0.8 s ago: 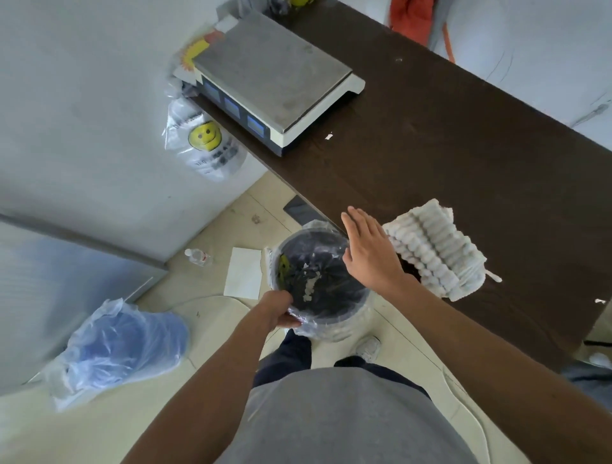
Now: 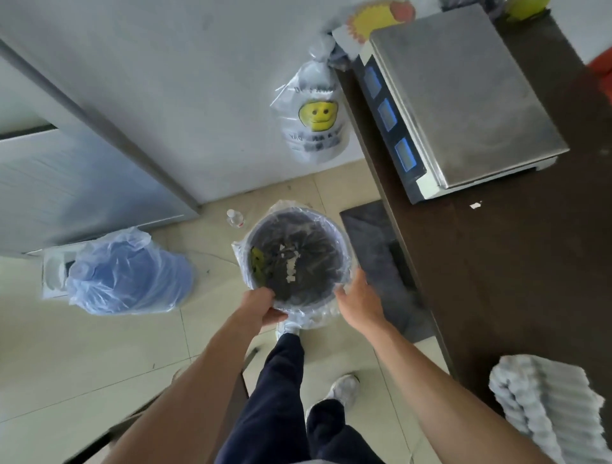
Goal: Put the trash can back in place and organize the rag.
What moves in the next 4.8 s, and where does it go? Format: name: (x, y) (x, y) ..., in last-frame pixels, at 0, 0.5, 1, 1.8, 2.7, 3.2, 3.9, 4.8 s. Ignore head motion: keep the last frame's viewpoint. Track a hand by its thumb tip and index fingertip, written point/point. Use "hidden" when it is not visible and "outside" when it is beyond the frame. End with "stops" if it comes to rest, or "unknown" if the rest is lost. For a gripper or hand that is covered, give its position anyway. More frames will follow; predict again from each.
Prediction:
round trash can with clear plastic liner: (296, 260) (283, 237) (277, 237) (284, 237) stops
white ribbed rag: (553, 407) (553, 407) (553, 407) (553, 407) (553, 407) (553, 407) (529, 416) (532, 310)
left hand: (270, 298)/(270, 299) (269, 262)/(272, 264) (267, 256)/(268, 261) (271, 258)/(271, 266) (299, 260)/(308, 266) (447, 327)/(461, 342) (576, 445)/(515, 389) (578, 283)/(538, 262)
right hand: (339, 285)/(351, 265) (311, 252)/(314, 250) (302, 248)/(303, 247) (304, 256)/(313, 252) (329, 258)/(336, 255) (478, 313)/(473, 299) outside (587, 339)/(592, 343)

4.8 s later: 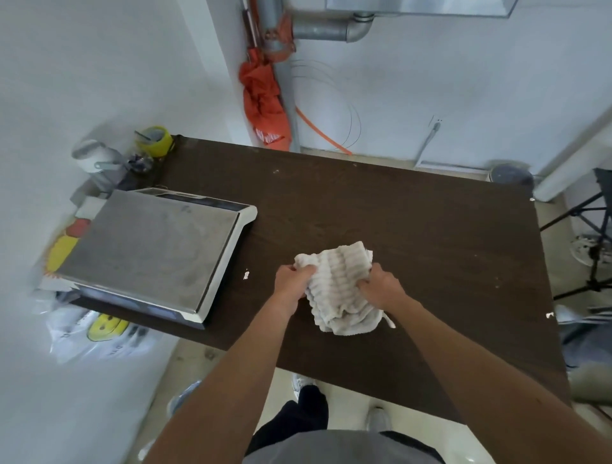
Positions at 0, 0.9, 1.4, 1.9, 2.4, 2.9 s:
white ribbed rag: (339, 287) (321, 212) (314, 191) stops
left hand: (317, 267)/(302, 270) (296, 198)/(298, 193) (287, 176)/(278, 169) (307, 189)/(298, 171) (307, 191)/(291, 173) (311, 208)/(288, 190)
right hand: (360, 282)/(370, 274) (351, 211)/(352, 205) (346, 193)/(354, 181) (324, 192)/(331, 174) (323, 195)/(331, 178) (325, 201)/(335, 182)

